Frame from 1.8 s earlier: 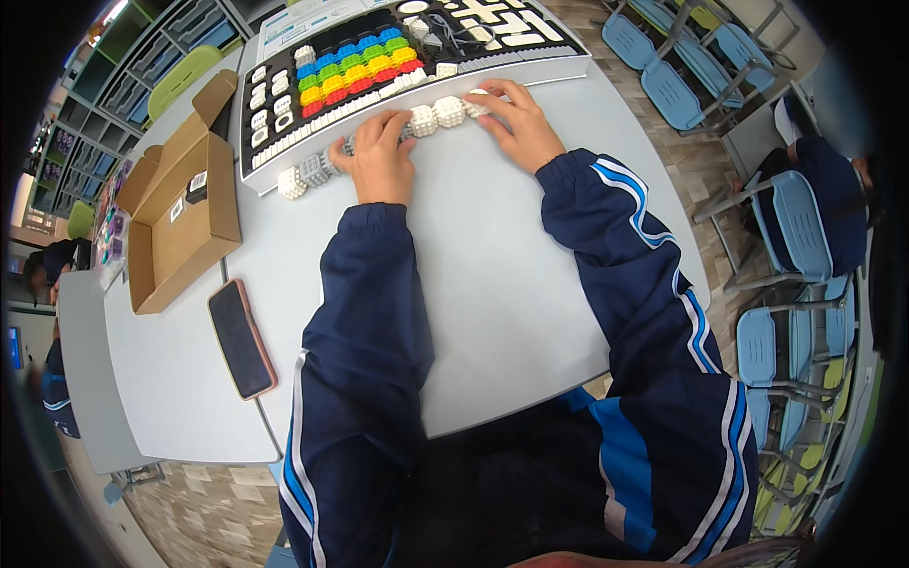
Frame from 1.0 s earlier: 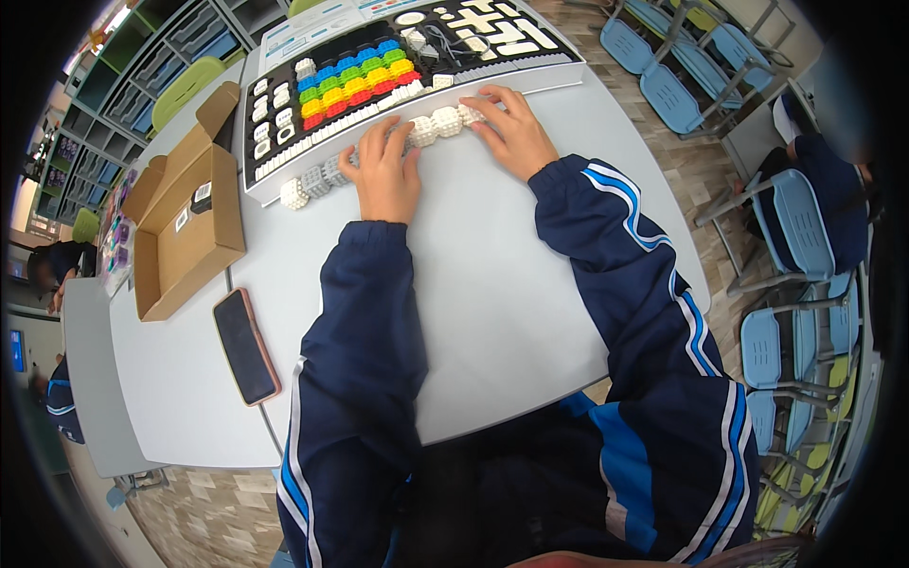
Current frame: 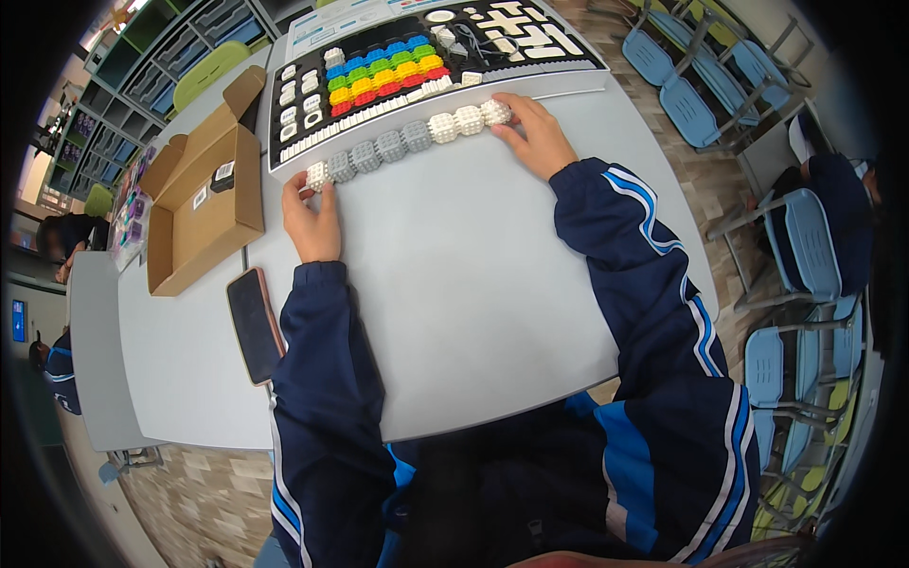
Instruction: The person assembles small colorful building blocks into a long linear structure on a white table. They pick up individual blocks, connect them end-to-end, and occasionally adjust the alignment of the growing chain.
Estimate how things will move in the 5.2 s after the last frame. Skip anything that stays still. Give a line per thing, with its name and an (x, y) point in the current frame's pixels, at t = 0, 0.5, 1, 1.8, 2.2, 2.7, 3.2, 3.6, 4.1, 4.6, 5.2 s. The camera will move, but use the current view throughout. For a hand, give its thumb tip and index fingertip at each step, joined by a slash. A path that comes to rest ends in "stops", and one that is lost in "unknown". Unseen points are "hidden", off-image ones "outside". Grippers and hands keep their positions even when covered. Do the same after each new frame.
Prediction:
left hand: (328, 185)/(307, 177) (327, 184)/(305, 179) (327, 183)/(304, 180) (322, 181)/(291, 176) (347, 183)/(324, 155) (338, 189)/(294, 155) (355, 196)/(333, 143) (355, 196)/(322, 144) (358, 196)/(325, 146) (361, 193)/(334, 145) (366, 189)/(340, 141)
right hand: (496, 128)/(496, 99) (496, 129)/(498, 98) (497, 126)/(500, 96) (497, 125)/(502, 94) (504, 119)/(513, 93) (498, 128)/(494, 102) (500, 128)/(495, 106) (499, 128)/(495, 101) (503, 130)/(500, 106) (441, 79)/(479, 28) (431, 88)/(457, 57)

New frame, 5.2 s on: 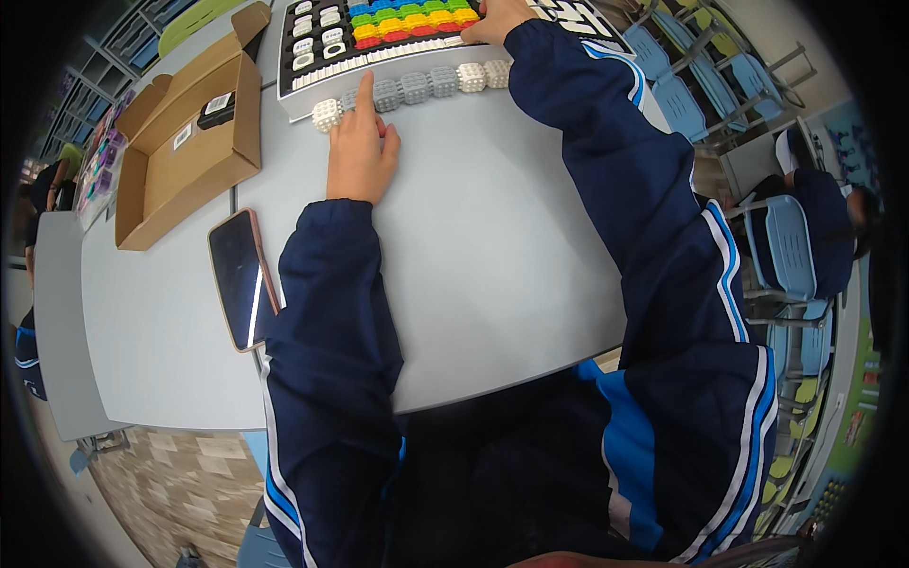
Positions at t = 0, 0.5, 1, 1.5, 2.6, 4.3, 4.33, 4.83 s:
row of gray and white studded cubes: (415, 87) (415, 87) (415, 87) (415, 87) (434, 83) (394, 98) (394, 97) (387, 94)
white studded cube: (327, 115) (327, 115) (330, 111) (323, 112) (578, 70) (522, 75) (521, 75) (516, 70)
white square connector plate: hidden hidden (459, 146) (445, 163) (455, 160) stops
left hand: (388, 128)/(370, 73) (387, 128)/(370, 75) (344, 122)/(324, 93) (333, 124)/(315, 107) (382, 107)/(369, 85) (359, 121)/(306, 118) (357, 120)/(302, 118) (345, 117)/(288, 113)
right hand: (468, 38)/(495, 16) (474, 20)/outside (464, 153)/(480, 123) (454, 155)/(466, 114) (568, 83)/(581, 60) (505, 90)/(521, 68) (503, 90)/(519, 69) (492, 84)/(509, 61)

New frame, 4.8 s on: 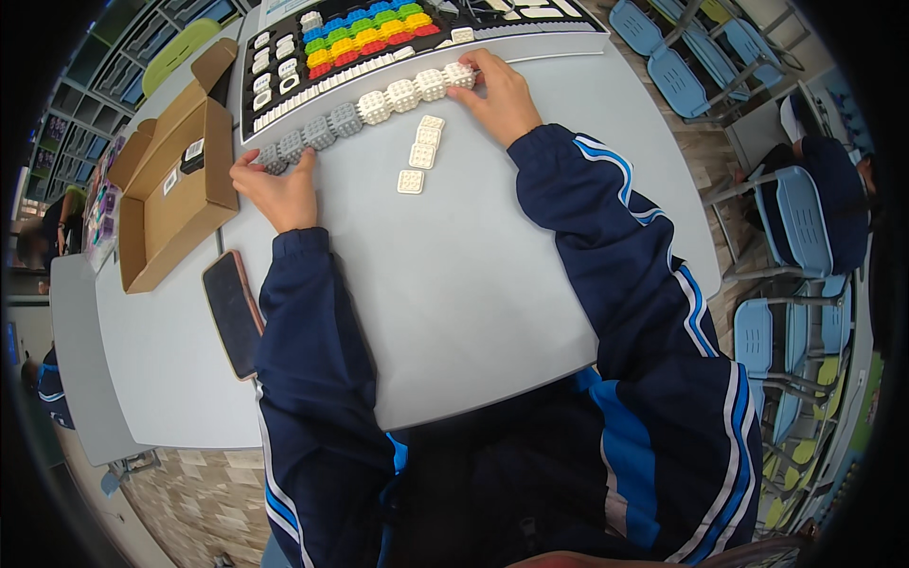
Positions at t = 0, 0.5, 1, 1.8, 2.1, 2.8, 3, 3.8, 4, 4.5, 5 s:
left hand: (310, 148)/(255, 154) (328, 160)/(311, 152) (347, 161)/(346, 139) (354, 159)/(355, 140) (353, 154)/(358, 140) (353, 154)/(354, 141) (352, 152)/(352, 141) (332, 144)/(332, 134) (332, 144)/(333, 134) (336, 141)/(337, 131) (359, 136)/(360, 125)
right hand: (450, 90)/(464, 63) (460, 88)/(464, 66) (459, 62)/(471, 42) (403, 51)/(409, 41) (419, 50)/(413, 42) (425, 47)/(417, 44) (408, 47)/(412, 43) (405, 58)/(428, 41) (408, 56)/(428, 37) (417, 54)/(430, 37) (449, 42)/(440, 32)

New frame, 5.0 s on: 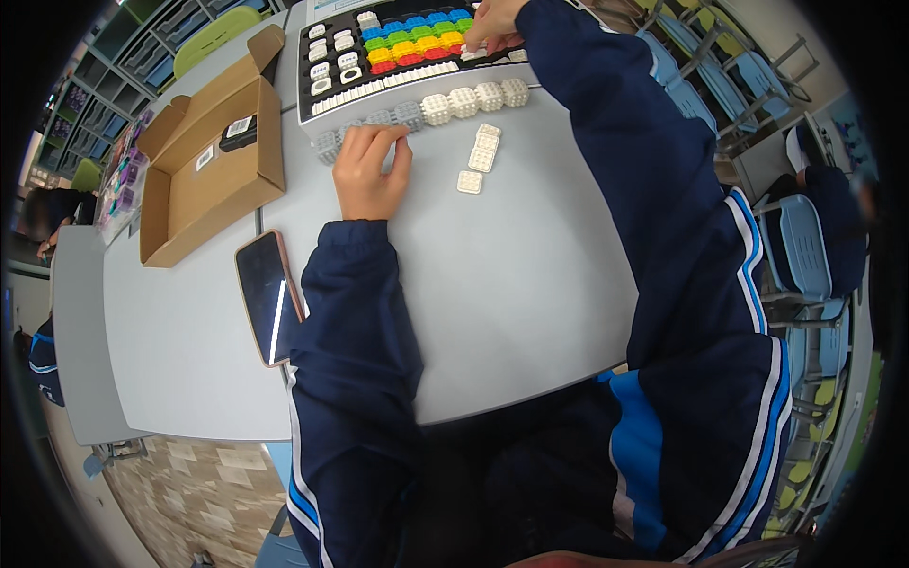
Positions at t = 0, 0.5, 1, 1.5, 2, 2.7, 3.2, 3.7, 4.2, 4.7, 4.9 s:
white square connector plate: (469, 182) (469, 182) (456, 193) (454, 202) (470, 193) (484, 197) (485, 201) (446, 182) (446, 210) (435, 208) (421, 215)
white square connector plate: (481, 159) (481, 159) (481, 159) (481, 159) (481, 159) (460, 166) (470, 159) (471, 166) (490, 183) (496, 197) (489, 197)
white square connector plate: (486, 143) (486, 143) (486, 143) (486, 143) (486, 143) (464, 152) (484, 155) (486, 163) (506, 181) (512, 183) (514, 184)
white square connector plate: (473, 51) (490, 175) (472, 193) (470, 202) (478, 197) hidden hidden (440, 189) (441, 217) (450, 208) (450, 208)
white square connector plate: (474, 55) (489, 185) (474, 198) stops
left hand: (401, 142)/(405, 131) (449, 193)/(434, 166) (451, 214)/(445, 186) (445, 223)/(439, 196) (456, 212)/(455, 184) (472, 218)/(469, 185) (471, 220)/(478, 189) (443, 199)/(436, 171) (438, 228)/(439, 199) (431, 222)/(430, 194) (416, 230)/(417, 202)
right hand: (479, 62)/(470, 52) (504, 190)/(498, 169) (484, 208)/(479, 191) (483, 216)/(476, 198) (484, 211)/(472, 173) (476, 175)/(449, 160) (475, 172)/(471, 154) (476, 180)/(471, 161) (496, 195)/(495, 179) (505, 212)/(507, 201) (502, 212)/(503, 204)

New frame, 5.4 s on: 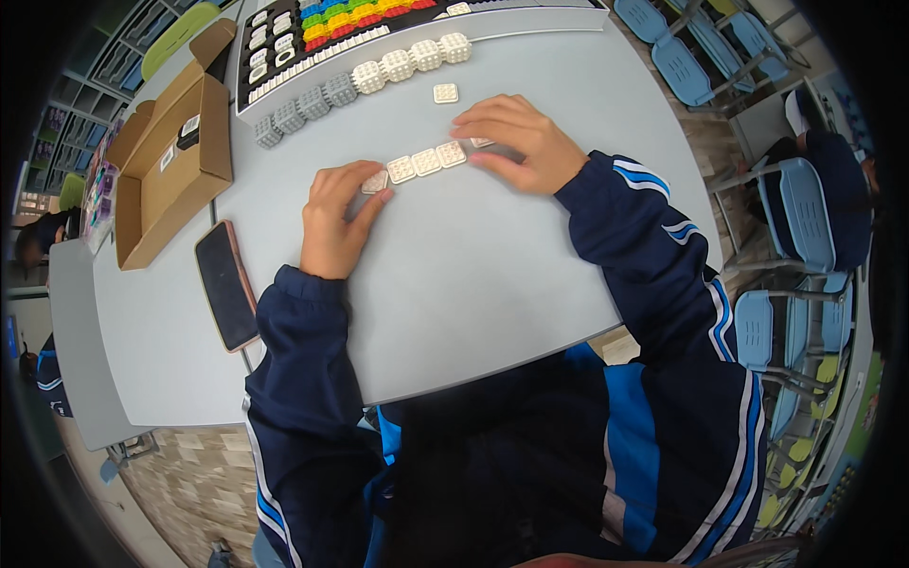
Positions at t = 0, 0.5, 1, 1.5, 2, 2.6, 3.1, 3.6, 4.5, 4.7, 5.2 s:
white square connector plate: (375, 182) (377, 178) (378, 181) (380, 177) (377, 181) (377, 181) (329, 167) (277, 152) stops
white square connector plate: (450, 153) (452, 153) (449, 154) (449, 154) (449, 154) (449, 154) (397, 143) (334, 122) stops
white square connector plate: (480, 142) (476, 146) (473, 146) (473, 146) (473, 146) (473, 147) (421, 134) (355, 112) stops
white square connector plate: (446, 94) (446, 94) (448, 94) (495, 130) (495, 136) (494, 144) (441, 129) (369, 106) stops
white square connector plate: (401, 169) (402, 168) (399, 170) (399, 170) (399, 170) (399, 170) (349, 158) (294, 141) stops
white square connector plate: (426, 162) (426, 161) (424, 163) (424, 163) (424, 163) (423, 162) (373, 150) (312, 132) stops
left hand: (382, 194)/(378, 168) (391, 189)/(378, 166) (390, 188)/(373, 159) (388, 199)/(387, 179) (379, 205)/(379, 184) (371, 208)/(370, 187) (332, 192)/(323, 174) (290, 173)/(274, 159) (290, 171)/(273, 152) (288, 169)/(270, 149) (410, 131)/(415, 108)
right hand: (477, 153)/(463, 138) (489, 156)/(469, 138) (466, 124)/(457, 105) (513, 150)/(509, 142) (509, 152)/(505, 140) (505, 152)/(502, 146) (450, 135)/(450, 132) (375, 106)/(373, 103) (372, 106)/(369, 100) (372, 97)/(366, 92) (467, 7)/(472, 0)

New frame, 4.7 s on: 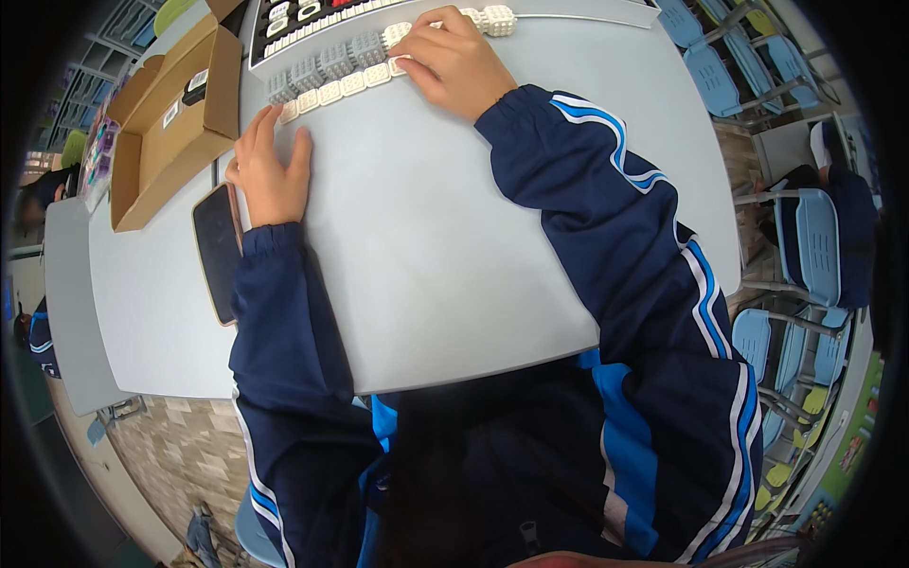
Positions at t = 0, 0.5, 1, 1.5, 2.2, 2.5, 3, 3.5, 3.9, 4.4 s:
white square connector plate: hidden outside outside (463, 34) (493, 49) (506, 55) (513, 57) (520, 60) (525, 62) (467, 133)
white square connector plate: hidden hidden hidden hidden hidden hidden hidden hidden outside (488, 108)
left hand: (300, 131)/(282, 109) (441, 102)/(450, 78) (512, 78)/(525, 62) (485, 42)/(459, 24) (504, 69)/(493, 42) (512, 69)/(506, 42) (514, 76)/(508, 69) (515, 78)/(506, 74) (535, 78)/(522, 53) (490, 156)/(455, 124)
right hand: (402, 62)/(396, 55) outside outside (461, 5)/(474, 2) outside (444, 1)/outside (452, 2)/outside outside outside (487, 120)/(473, 97)

